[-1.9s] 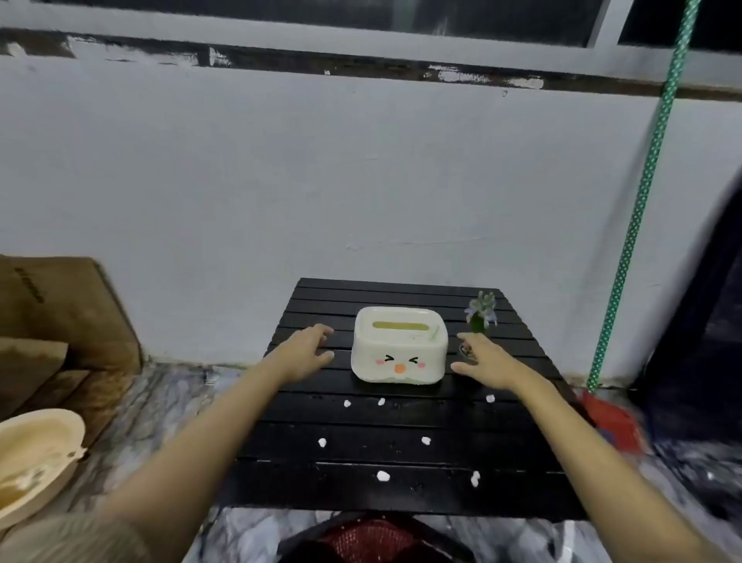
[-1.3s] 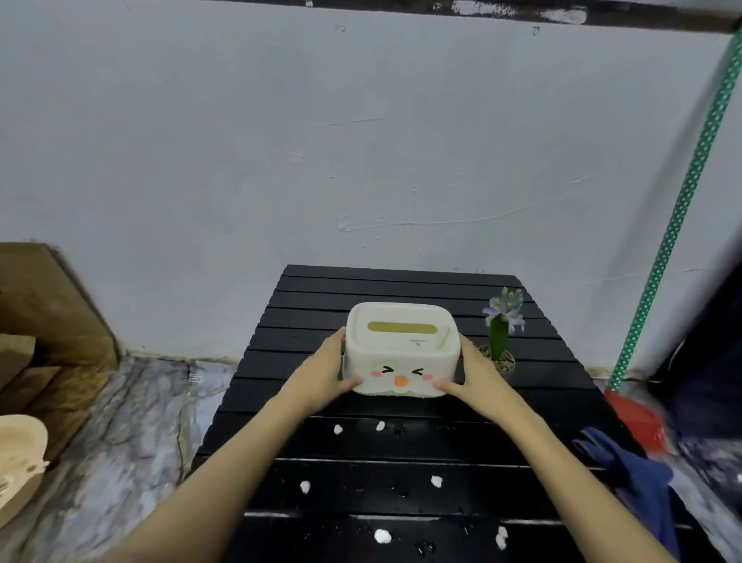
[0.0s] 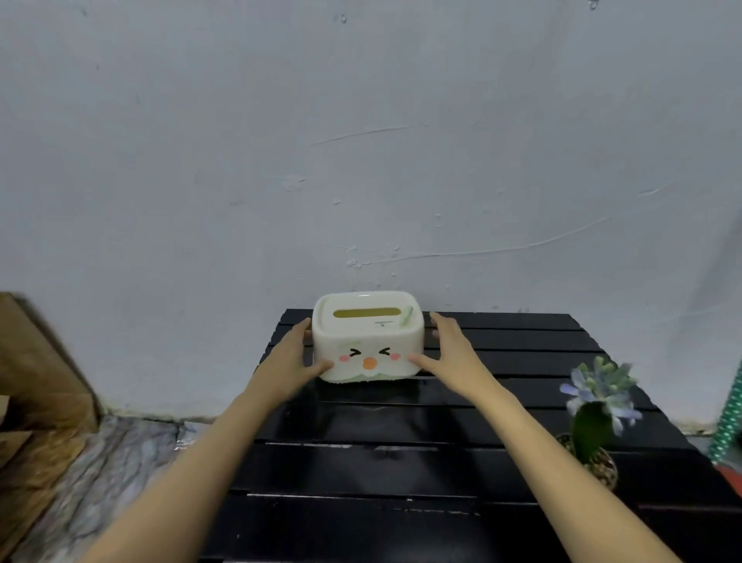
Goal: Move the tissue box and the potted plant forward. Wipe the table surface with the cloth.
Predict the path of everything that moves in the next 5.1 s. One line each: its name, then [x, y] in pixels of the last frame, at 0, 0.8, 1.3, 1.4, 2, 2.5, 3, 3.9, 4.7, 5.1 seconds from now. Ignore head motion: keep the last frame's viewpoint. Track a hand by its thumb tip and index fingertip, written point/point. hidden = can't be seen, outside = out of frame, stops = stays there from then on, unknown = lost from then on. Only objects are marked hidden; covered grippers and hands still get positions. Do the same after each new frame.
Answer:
small potted plant with blue flower: [592, 430] [592, 430] [567, 421] [552, 393] [470, 320] stops
left hand: [333, 362]/[319, 319] [358, 460]/[357, 431] [353, 460]/[355, 433] [353, 460]/[354, 433] [353, 459]/[354, 430] [344, 475]/[348, 437] outside/[238, 546] outside outside outside
right hand: [405, 354]/[427, 309] [599, 499]/[595, 471] [545, 478]/[564, 422] [530, 446]/[547, 393] [452, 360]/[475, 329] [608, 471]/[616, 414] outside outside outside outside

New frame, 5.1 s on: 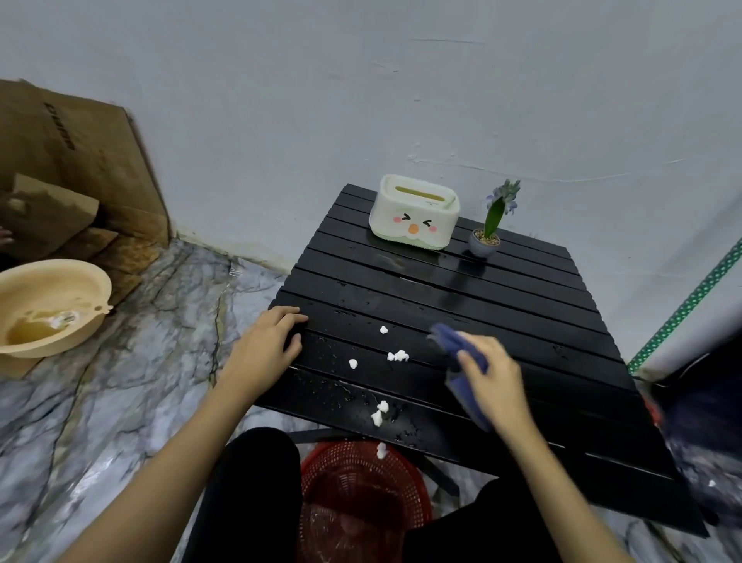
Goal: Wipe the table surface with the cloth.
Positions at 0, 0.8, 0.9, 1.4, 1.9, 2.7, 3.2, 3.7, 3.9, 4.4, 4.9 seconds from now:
blue cloth: [463, 369] [366, 409] [372, 441] [417, 378] [419, 398] [552, 387] [464, 306] [527, 344] [422, 303] [500, 335] [449, 368]
white paper scrap: [391, 356] [389, 438] [395, 475] hidden hidden hidden hidden hidden hidden hidden hidden
white paper scrap: [401, 355] [381, 448] [373, 499] hidden hidden hidden hidden hidden hidden hidden hidden
white paper scrap: [352, 363] [363, 412] [371, 446] [416, 379] hidden hidden hidden hidden hidden hidden hidden
left hand: [298, 332]/[304, 314] [298, 333]/[304, 315] [298, 333]/[304, 315] [299, 332]/[305, 315] [298, 333]/[305, 315] [302, 329]/[306, 310] [308, 321]/[312, 306] [306, 324]/[312, 305] [306, 326]/[313, 306] [306, 326]/[313, 305] [298, 334]/[305, 313]
right hand: [458, 352]/[454, 334] [365, 397]/[345, 382] [373, 425]/[347, 411] [417, 374]/[408, 355] [410, 387]/[399, 364] [542, 372]/[542, 355] [465, 300]/[465, 293] [533, 338]/[534, 330] [421, 294]/[421, 286] [503, 337]/[503, 326] [444, 358]/[430, 352]

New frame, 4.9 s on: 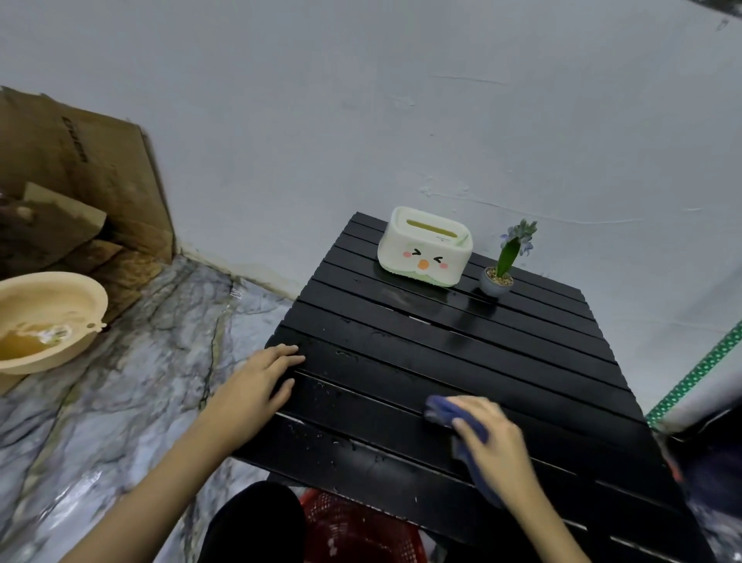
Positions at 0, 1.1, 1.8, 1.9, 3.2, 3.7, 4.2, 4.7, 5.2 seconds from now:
blue cloth: [459, 428] [323, 327] [326, 296] [333, 333] [312, 310] [592, 439] [365, 365] [554, 408] [345, 329]
left hand: [295, 377]/[304, 353] [288, 384]/[301, 359] [293, 382]/[302, 360] [294, 384]/[304, 358] [294, 386]/[300, 359] [297, 388]/[304, 362] [295, 390]/[304, 366] [295, 393]/[304, 368] [299, 388]/[306, 361]
right hand: [454, 415]/[438, 405] [325, 321]/[313, 310] [328, 289]/[321, 286] [330, 321]/[320, 315] [321, 304]/[316, 296] [598, 446]/[599, 431] [378, 364]/[371, 346] [563, 411]/[563, 397] [359, 325]/[354, 315]

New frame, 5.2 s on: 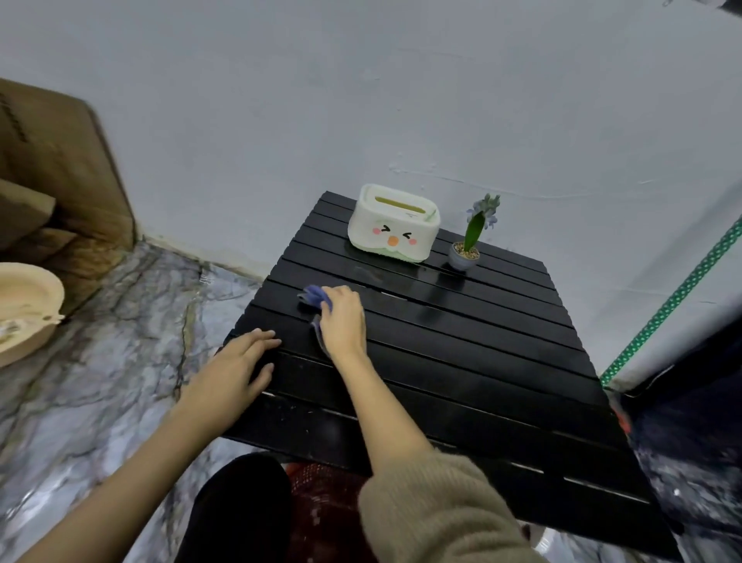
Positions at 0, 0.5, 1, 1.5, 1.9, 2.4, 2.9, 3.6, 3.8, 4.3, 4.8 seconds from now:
blue cloth: [317, 305] [469, 328] [288, 291] [396, 297] [299, 296] [632, 449] [451, 376] [454, 333] [388, 338] [438, 347] [331, 382]
left hand: [272, 364]/[278, 337] [270, 367]/[276, 339] [268, 364]/[276, 346] [269, 369]/[275, 344] [269, 365]/[275, 341] [356, 380]/[361, 354] [406, 393]/[412, 364] [394, 395]/[402, 362] [375, 408]/[379, 379] [313, 373]/[321, 342] [276, 322]/[283, 300]
right hand: [330, 301]/[325, 292] [476, 328]/[479, 323] [293, 285]/[280, 275] [406, 297]/[401, 290] [308, 291]/[301, 282] [633, 456]/[635, 442] [460, 374]/[457, 357] [464, 334]/[460, 321] [394, 333]/[387, 319] [445, 350]/[447, 337] [336, 374]/[324, 357]

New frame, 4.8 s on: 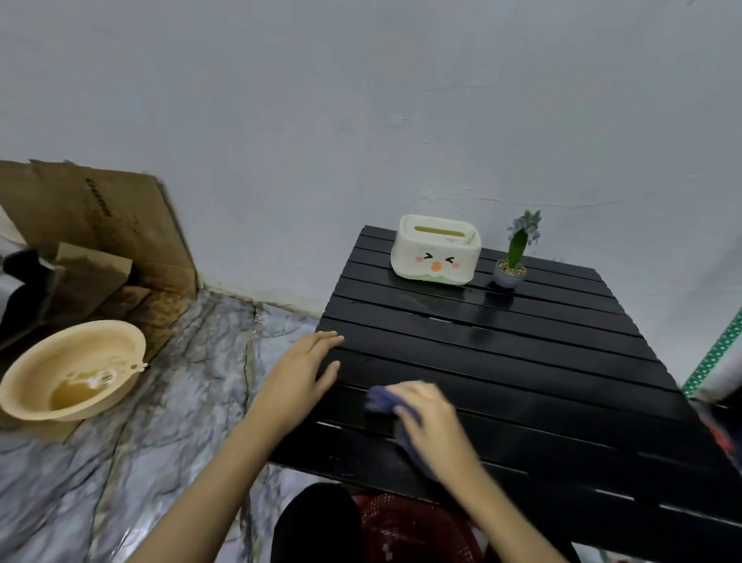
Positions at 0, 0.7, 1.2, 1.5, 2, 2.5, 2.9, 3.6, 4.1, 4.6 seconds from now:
blue cloth: [397, 412] [412, 435] [301, 443] [509, 414] [444, 440] [332, 335] [451, 358] [424, 408] [516, 430] [515, 391]
left hand: [341, 358]/[343, 336] [307, 359]/[315, 335] [288, 368]/[295, 346] [277, 375]/[286, 351] [302, 367]/[313, 345] [313, 345]/[326, 325] [319, 352]/[331, 331] [348, 376]/[354, 358] [350, 389]/[357, 367] [351, 389]/[356, 365]
right hand: [401, 404]/[386, 388] [416, 428]/[403, 409] [306, 434]/[291, 415] [512, 423]/[507, 407] [449, 436]/[436, 417] [343, 336]/[332, 327] [461, 365]/[448, 347] [427, 405]/[418, 385] [524, 434]/[518, 413] [524, 393]/[514, 373]

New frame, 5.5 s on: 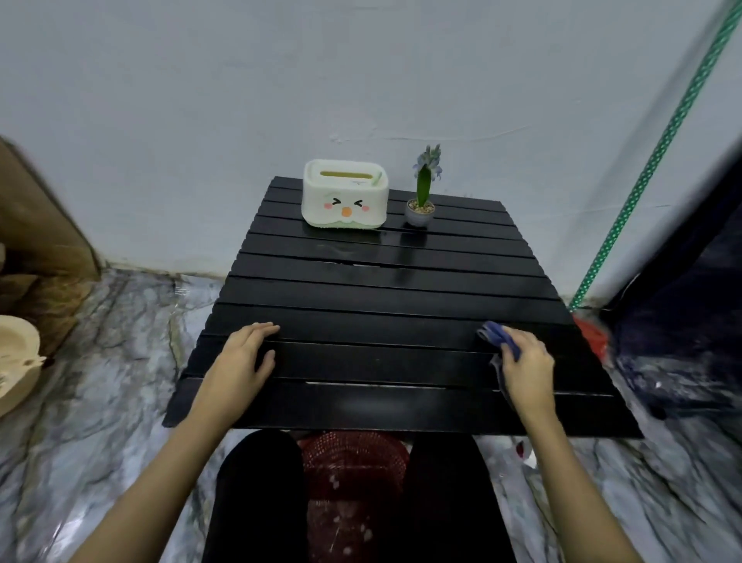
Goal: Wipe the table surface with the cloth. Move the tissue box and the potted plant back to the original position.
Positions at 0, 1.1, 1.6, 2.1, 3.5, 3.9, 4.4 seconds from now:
white tissue box with cartoon face: [344, 194] [344, 194] [345, 191] [353, 194] [367, 263] stops
small potted plant with blue flower: [423, 189] [423, 189] [397, 177] [390, 163] [390, 163] [390, 163] [377, 176]
blue cloth: [499, 345] hidden hidden hidden [605, 367] hidden hidden
left hand: [271, 352]/[276, 326] [308, 210]/[298, 185] [317, 214]/[311, 187] [321, 221]/[314, 194] [317, 292]/[310, 262] [304, 278]/[299, 254] [300, 260]/[296, 239]
right hand: [508, 349]/[500, 329] [381, 217]/[396, 183] [368, 211]/[375, 181] [374, 213]/[384, 176] [414, 277]/[423, 230] [415, 227]/[424, 196] [390, 207]/[397, 177]

